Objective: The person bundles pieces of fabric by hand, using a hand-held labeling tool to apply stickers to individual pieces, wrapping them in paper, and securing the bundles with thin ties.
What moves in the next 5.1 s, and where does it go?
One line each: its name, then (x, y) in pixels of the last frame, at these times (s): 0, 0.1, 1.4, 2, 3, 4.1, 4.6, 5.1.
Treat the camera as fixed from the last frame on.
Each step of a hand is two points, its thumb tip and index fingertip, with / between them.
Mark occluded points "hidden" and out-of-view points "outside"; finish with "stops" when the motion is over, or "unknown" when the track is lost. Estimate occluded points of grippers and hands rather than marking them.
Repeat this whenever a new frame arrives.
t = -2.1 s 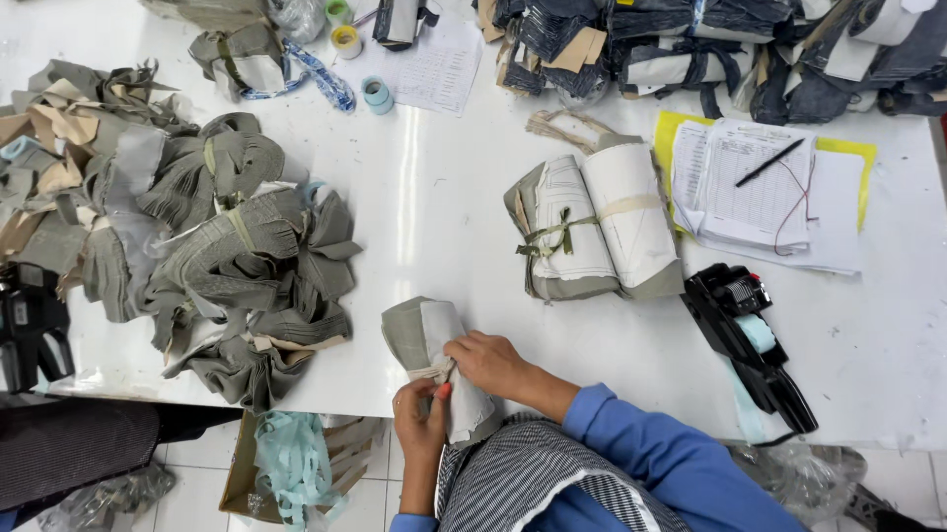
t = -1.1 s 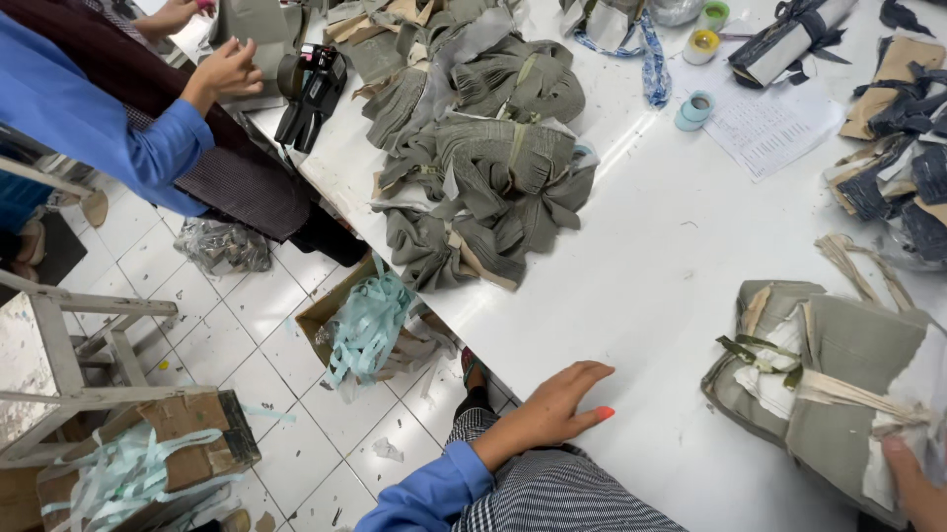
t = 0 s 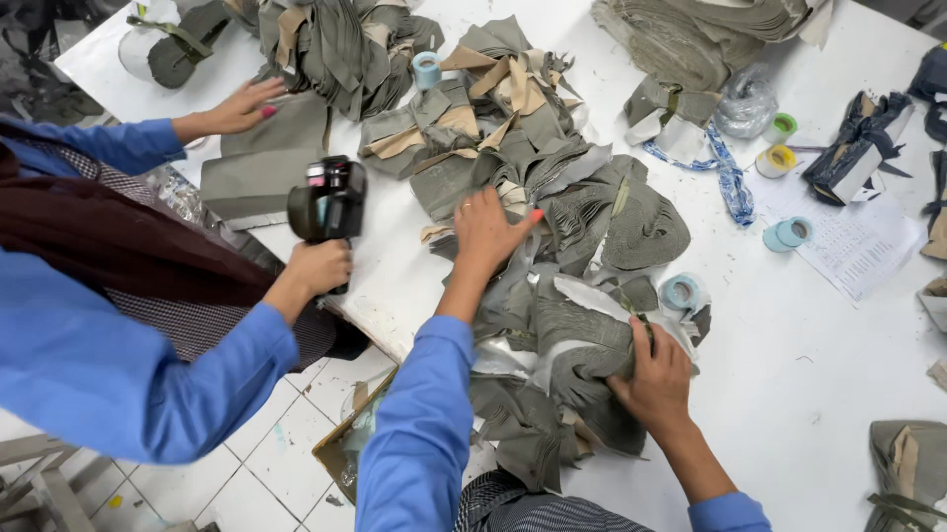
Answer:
olive fabric bundle with loose white paper: (496, 273) (499, 259) (512, 358) (430, 295) stops
long olive bundle with white paper and green tie: (595, 343) (599, 339) (635, 349) (598, 346) (619, 409) (704, 456) (729, 465) (729, 465)
olive bundle with tan top strip and cream tie: (536, 429) (536, 429) (536, 429) (536, 429) (536, 429) (540, 400) (582, 420) (570, 412)
left hand: (533, 230)/(491, 200) (535, 234)/(503, 206) (510, 394)/(473, 326) (423, 306)/(396, 286) (655, 486)/(635, 437) (513, 398)/(541, 389) (573, 466)/(556, 374) (569, 410)/(545, 363)
right hand: (621, 376)/(635, 326) (621, 385)/(643, 326) (522, 374)/(523, 358) (610, 369)/(630, 296) (653, 429)/(634, 390) (757, 521)/(744, 474) (632, 473)/(631, 420) (594, 507)/(583, 488)

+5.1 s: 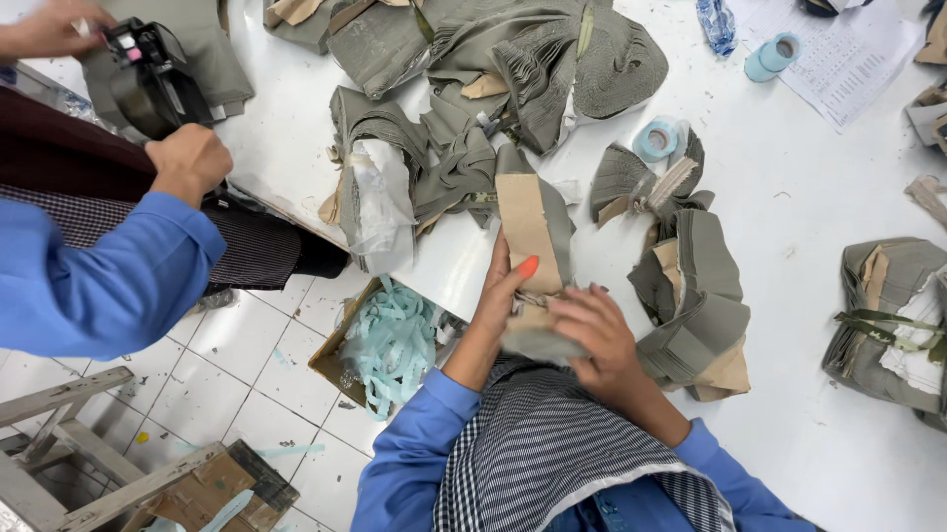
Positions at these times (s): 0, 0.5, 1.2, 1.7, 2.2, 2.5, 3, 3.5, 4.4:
long olive bundle with white paper and green tie: (695, 303) (695, 303) (695, 303) (695, 303) (695, 303) (704, 303) (616, 310) (593, 314) (551, 316)
olive bundle with tan top strip and cream tie: (536, 269) (538, 279) (556, 303) (536, 310) (755, 172) (771, 159) stops
left hand: (533, 265)/(506, 224) (530, 269)/(507, 229) (407, 294)/(450, 300) (428, 257)/(466, 237) (580, 260)/(582, 225) (612, 307)/(612, 276) (568, 308)/(580, 311) (522, 312)/(526, 319) (536, 294)/(537, 268)
right hand: (562, 348)/(550, 332) (546, 356)/(586, 269) (637, 318)/(638, 318) (620, 360)/(634, 328) (818, 235)/(848, 221) (743, 321)/(752, 282) (622, 371)/(678, 304) (658, 340)/(650, 327) (607, 317)/(625, 266)

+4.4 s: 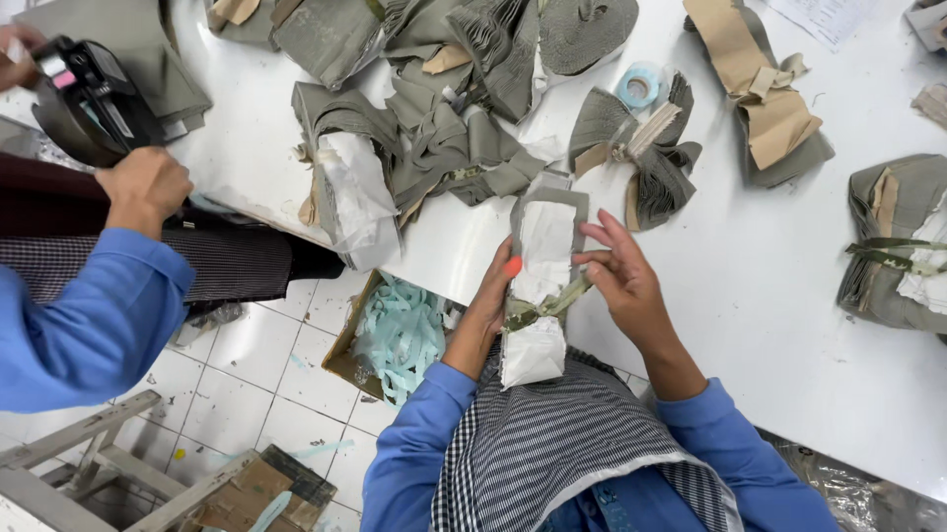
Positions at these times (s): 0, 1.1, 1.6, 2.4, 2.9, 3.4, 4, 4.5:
long olive bundle with white paper and green tie: (542, 284) (558, 262) (560, 270) (476, 293) (323, 364) (401, 246) (414, 197) (414, 197)
floppy bundle of olive strips with white paper: (462, 155) (462, 155) (462, 155) (462, 155) (459, 143) (571, 168) (512, 206) (508, 240)
left hand: (521, 264)/(522, 237) (535, 245)/(519, 205) (537, 252)/(531, 223) (499, 309)/(494, 250) (295, 413)/(306, 401) (387, 285)/(354, 221) (484, 205)/(537, 214) (481, 241)/(456, 206)
right hand: (594, 277)/(606, 222) (560, 316)/(563, 304) (566, 296)/(567, 294) (534, 317)/(522, 301) (443, 178)/(426, 133) (593, 127)/(585, 105) (535, 238)/(531, 200) (572, 283)/(573, 224)

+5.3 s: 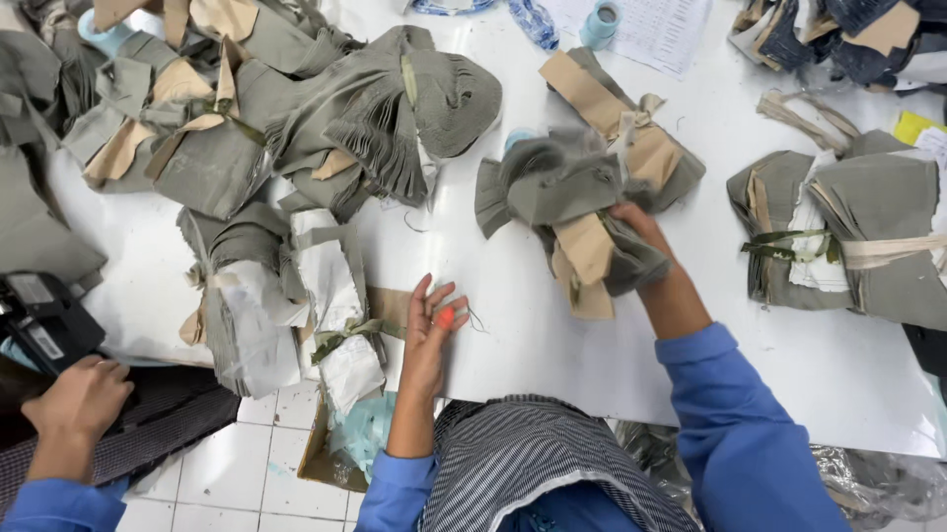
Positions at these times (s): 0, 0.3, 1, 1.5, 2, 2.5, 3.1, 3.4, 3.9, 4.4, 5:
narrow olive bundle with cream tie: (517, 208) (517, 208) (517, 208) (517, 208) (517, 208) (517, 208) (517, 208) (519, 206) (521, 203) (516, 218) (445, 295)
floppy bundle of olive strips with white paper: (574, 214) (598, 166) (531, 246) (605, 195) (657, 100) (658, 126) stops
large thick olive bundle with green tie: (400, 111) (400, 111) (400, 111) (400, 111) (400, 111) (400, 107) (379, 123) (411, 225) (199, 325) (251, 287) (266, 297)
left hand: (450, 316)/(433, 284) (530, 301)/(505, 241) (507, 255)/(525, 245) (569, 279)/(560, 225) (445, 202)/(421, 170) (400, 307)/(372, 276) (357, 318)/(323, 302) (369, 267)/(402, 236) (335, 299)/(325, 276) (278, 316)/(223, 292) (399, 307)/(430, 271)
right hand: (598, 216)/(587, 204) (571, 257)/(595, 193) (566, 307)/(552, 286) (612, 262)/(636, 191) (608, 164)/(630, 111) (463, 158)/(448, 111) (425, 134)/(445, 127) (431, 274)/(441, 245) (520, 256)/(516, 207) (522, 222)/(514, 203) (478, 295)/(463, 295)

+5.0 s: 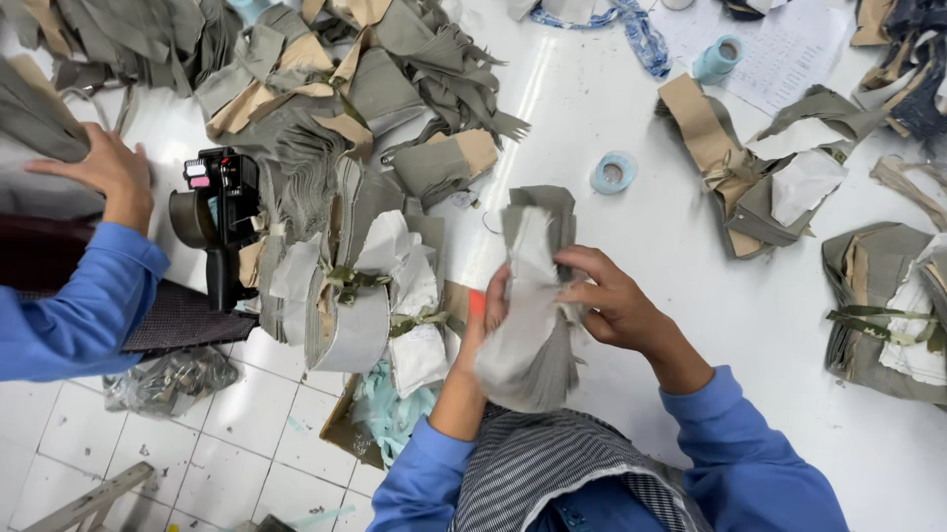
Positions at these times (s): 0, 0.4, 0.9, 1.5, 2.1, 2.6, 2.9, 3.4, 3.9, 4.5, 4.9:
narrow olive bundle with cream tie: (530, 303) (524, 318) (500, 282) (467, 300) stops
small olive bundle with green tie: (441, 163) (441, 163) (441, 163) (428, 170) (491, 236) (555, 274) stops
thick olive and tan bundle with green tie: (355, 96) (355, 96) (355, 96) (355, 96) (355, 96) (338, 81) (333, 106) (352, 130) (436, 166) (463, 183) (478, 214)
left hand: (485, 305)/(515, 275) (503, 314)/(499, 280) (504, 313)/(466, 269) (466, 323)/(454, 294) (361, 260)/(303, 230) (413, 250)/(346, 222) (404, 248)/(341, 221) (397, 251)/(338, 225) (403, 256)/(343, 226) (486, 249)/(442, 231) (519, 307)/(469, 256)
right hand: (566, 310)/(554, 308) (571, 325)/(537, 278) (494, 363)/(510, 312) (464, 199)/(423, 148) (485, 241)/(486, 217) (385, 127)/(352, 74) (378, 147)/(365, 108) (398, 175)/(409, 157) (484, 189)/(501, 175) (492, 173)/(499, 157) (576, 222)/(541, 177)

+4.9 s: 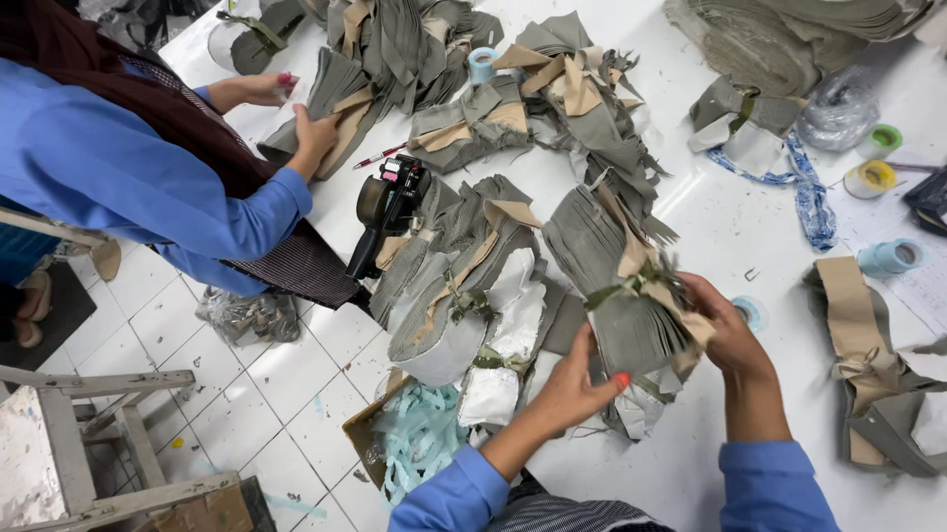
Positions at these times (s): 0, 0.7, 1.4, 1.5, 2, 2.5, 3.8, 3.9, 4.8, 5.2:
thick olive and tan bundle with green tie: (629, 288) (734, 515) (775, 481) (787, 506) (761, 503) outside outside outside outside outside
left hand: (637, 384)/(599, 320) (649, 469)/(654, 434) (676, 439)/(687, 442) (681, 432)/(704, 435) outside/(714, 465) outside/(729, 522) outside outside outside outside/(721, 526)
right hand: (700, 336)/(678, 282) (701, 513)/(736, 449) (791, 528)/(850, 478) outside/(812, 521) outside outside outside outside outside outside

